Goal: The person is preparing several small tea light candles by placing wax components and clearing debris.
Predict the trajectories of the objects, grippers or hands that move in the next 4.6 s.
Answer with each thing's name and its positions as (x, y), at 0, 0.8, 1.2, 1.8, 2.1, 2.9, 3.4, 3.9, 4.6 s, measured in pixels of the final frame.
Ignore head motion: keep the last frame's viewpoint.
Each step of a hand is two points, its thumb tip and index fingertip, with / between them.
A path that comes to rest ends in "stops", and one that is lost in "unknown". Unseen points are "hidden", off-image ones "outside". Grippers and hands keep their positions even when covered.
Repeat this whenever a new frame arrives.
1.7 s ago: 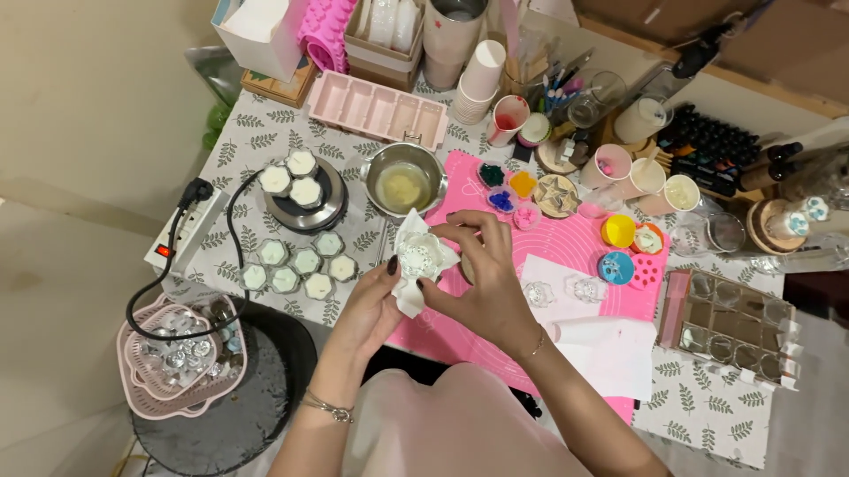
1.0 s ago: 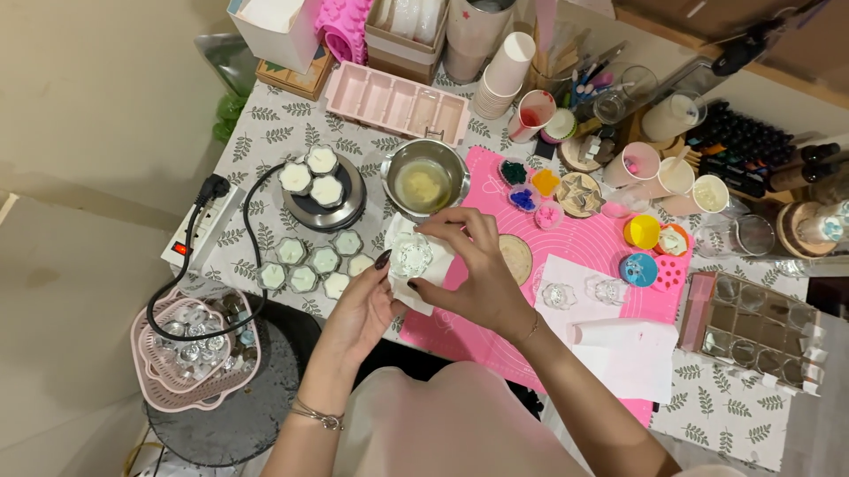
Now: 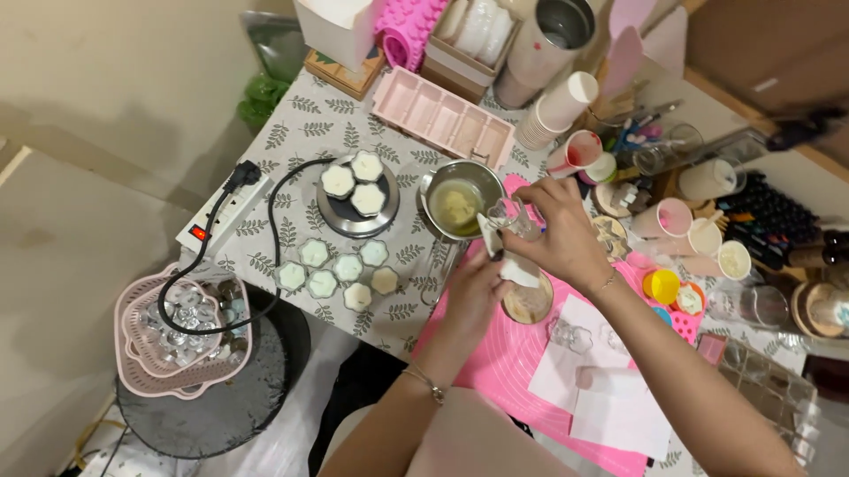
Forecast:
small clear glass candle holder: (511, 219) (484, 191) hidden hidden hidden (510, 255) (570, 281) (638, 316) (713, 385)
white tissue: (511, 262) (552, 293) (547, 293) (539, 293) (532, 293) (505, 255) (556, 287) (633, 322) (704, 378)
left hand: (499, 262)/(504, 238) (532, 300)/(541, 287) (528, 301)/(539, 286) (519, 300)/(531, 287) (513, 301)/(524, 284) (464, 238)/(506, 237) (542, 280)/(556, 273) (604, 309)/(628, 305) (696, 381)/(693, 375)
right hand: (509, 234)/(518, 196) (487, 212)/(481, 182) (485, 205)/(482, 187) (483, 202)/(477, 186) (482, 204)/(478, 185) (516, 280)/(539, 240) (591, 316)/(620, 273) (668, 365)/(696, 320) (757, 424)/(787, 395)

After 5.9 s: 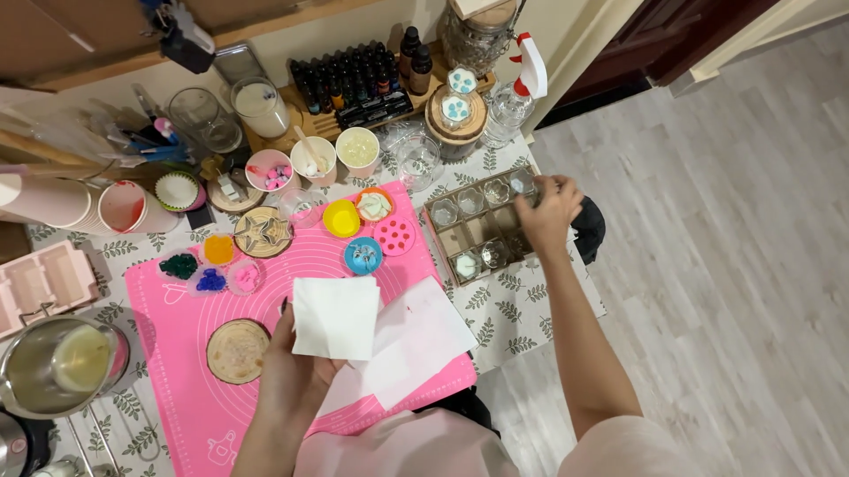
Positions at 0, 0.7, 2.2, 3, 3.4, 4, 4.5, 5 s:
small clear glass candle holder: (527, 184) (501, 187) stops
small clear glass candle holder: (295, 340) (295, 340) (135, 368) outside (15, 350) (6, 360) outside (75, 418)
white tissue: (334, 317) (100, 406) outside outside outside outside outside outside
left hand: (289, 306)/(329, 292) (41, 434)/(80, 381) outside outside outside outside outside outside
right hand: (516, 200)/(533, 181) (367, 276)/(369, 255) (60, 443)/(30, 397) outside outside outside outside outside/(37, 440)

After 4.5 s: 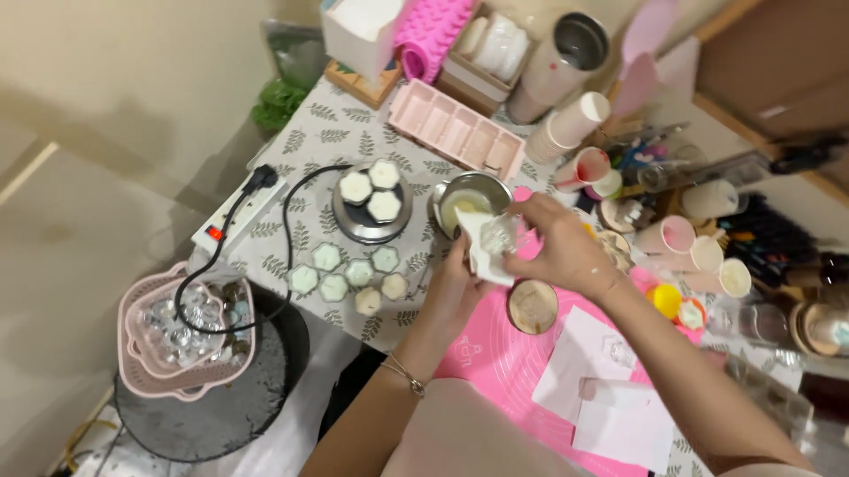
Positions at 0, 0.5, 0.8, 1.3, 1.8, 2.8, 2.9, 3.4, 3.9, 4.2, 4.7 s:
small clear glass candle holder: (497, 236) (597, 288) (662, 337) (707, 383) (714, 390) (695, 377) (693, 378) (703, 384) (696, 389) (680, 382) (678, 368)
white tissue: (484, 249) (582, 290) (635, 333) (675, 370) (680, 376) (662, 362) (661, 363) (668, 368) (665, 375) (652, 369) (650, 340)
white tissue: (624, 421) (624, 421) (624, 421) (624, 421) (619, 415) (620, 442) (629, 443) (625, 442) (600, 439) (669, 470) (661, 398)
left hand: (461, 239)/(484, 237) (563, 275)/(588, 271) (619, 300)/(649, 319) (670, 349)/(687, 357) (672, 351)/(688, 359) (648, 340)/(675, 344) (648, 339)/(676, 345) (657, 343)/(679, 346) (656, 358)/(676, 363) (640, 352)/(661, 358) (636, 366)/(646, 360)
right hand: (512, 254)/(514, 213) (601, 344)/(623, 304) (634, 444)/(664, 460) (667, 444)/(675, 448) (659, 413)/(680, 418) (664, 465)/(652, 453) (670, 465)/(657, 452) outside/(648, 465) (620, 456)/(625, 447) outside/(686, 451) (691, 410)/(711, 374)

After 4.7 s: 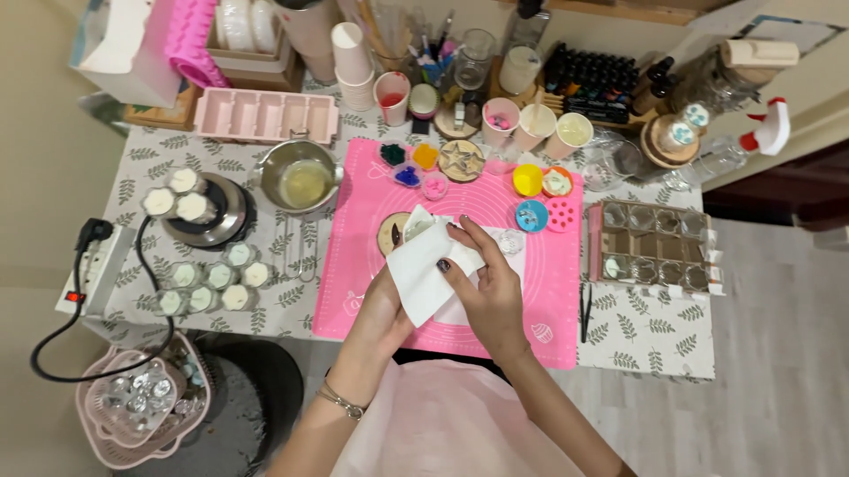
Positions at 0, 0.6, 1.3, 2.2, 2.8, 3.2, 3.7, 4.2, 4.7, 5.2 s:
small clear glass candle holder: (418, 237) (403, 220) (384, 215) (394, 232) (489, 264) (551, 277) (590, 271) (595, 269) (635, 262) (616, 248)
white tissue: (417, 223) (363, 188) (341, 184) (377, 222) (499, 264) (580, 272) (611, 266) (612, 261) (612, 261) (584, 248)
white tissue: (430, 270) (368, 227) (334, 214) (380, 241) (524, 303) hidden hidden hidden hidden hidden
left hand: (407, 252)/(429, 242) (352, 225)/(358, 199) (307, 219)/(320, 199) (334, 210)/(379, 203) (492, 239)/(525, 239) (581, 252)/(610, 256) (619, 252)/(638, 258) (617, 245)/(634, 250) (617, 244)/(632, 248) (589, 238)/(609, 236)
right hand: (444, 268)/(455, 228) (383, 242)/(381, 222) (346, 232)/(349, 222) (385, 252)/(389, 235) (533, 306)/(545, 300) (618, 305)/(649, 258) (648, 289)/(672, 261) (650, 273)/(674, 257) (665, 253)/(686, 241) (641, 252)/(668, 238)

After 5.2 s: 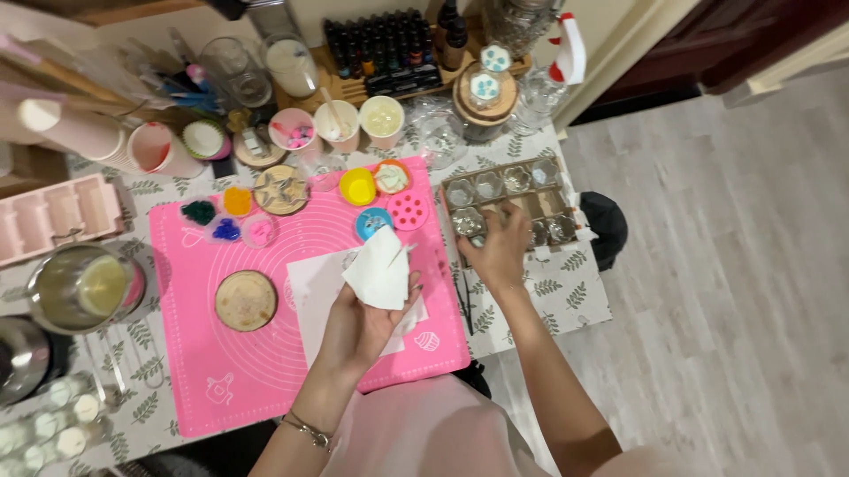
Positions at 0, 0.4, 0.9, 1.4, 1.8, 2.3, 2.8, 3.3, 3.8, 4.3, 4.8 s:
white tissue: (379, 270) (372, 290) (359, 323) (320, 344) (321, 335) (349, 318) (673, 317) (578, 271) (618, 236) hidden hidden
left hand: (361, 269)/(392, 252) (326, 272)/(385, 276) (299, 341)/(318, 314) (252, 364)/(286, 326) (272, 347)/(295, 337) (295, 324)/(323, 328) (478, 262)/(484, 231) (558, 297)/(566, 271) (598, 253)/(604, 216) (291, 332)/(294, 316) (94, 447)/(62, 412)
right hand: (461, 239)/(484, 213) (398, 282)/(387, 288) (377, 313)/(362, 308) (357, 342)/(321, 346) (345, 330)/(339, 317) (378, 330)/(374, 333) (666, 343)/(666, 335) (583, 289)/(576, 292) (634, 293)/(624, 289) (483, 284)/(456, 281) (346, 339)/(359, 321)

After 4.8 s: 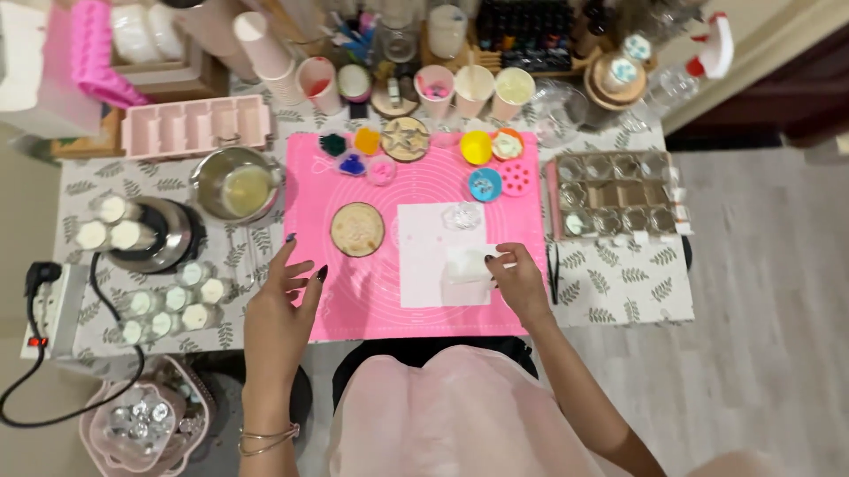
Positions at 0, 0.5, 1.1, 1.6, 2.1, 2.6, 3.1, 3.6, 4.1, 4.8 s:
white tissue: (471, 266) (471, 266) (471, 266) (471, 266) (471, 266) (471, 266) (471, 266) (475, 257) (506, 259) (625, 287)
steel wax melting pot with wire handle: (235, 186) (235, 186) (235, 186) (251, 165) (243, 172) stops
round plain wooden coaster: (357, 229) (357, 229) (357, 229) (357, 229) (357, 229) (357, 229) (357, 229) (363, 220) (366, 215) (497, 274)
left hand: (320, 276)/(298, 243) (263, 285)/(232, 256) (147, 282)/(121, 264) (90, 282)/(73, 259) (126, 265)/(119, 238) (148, 251)/(160, 242) (251, 249)/(233, 203) (391, 235)/(339, 193) (400, 225)/(345, 191) (528, 292)/(509, 226)
right hand: (489, 261)/(497, 251) (424, 219)/(428, 211) (296, 240)/(289, 242) (241, 237)/(244, 243) (230, 247)/(247, 247) (322, 242)/(329, 247) (380, 243)/(381, 238) (498, 244)/(511, 240) (525, 250)/(539, 243) (651, 287)/(648, 276)

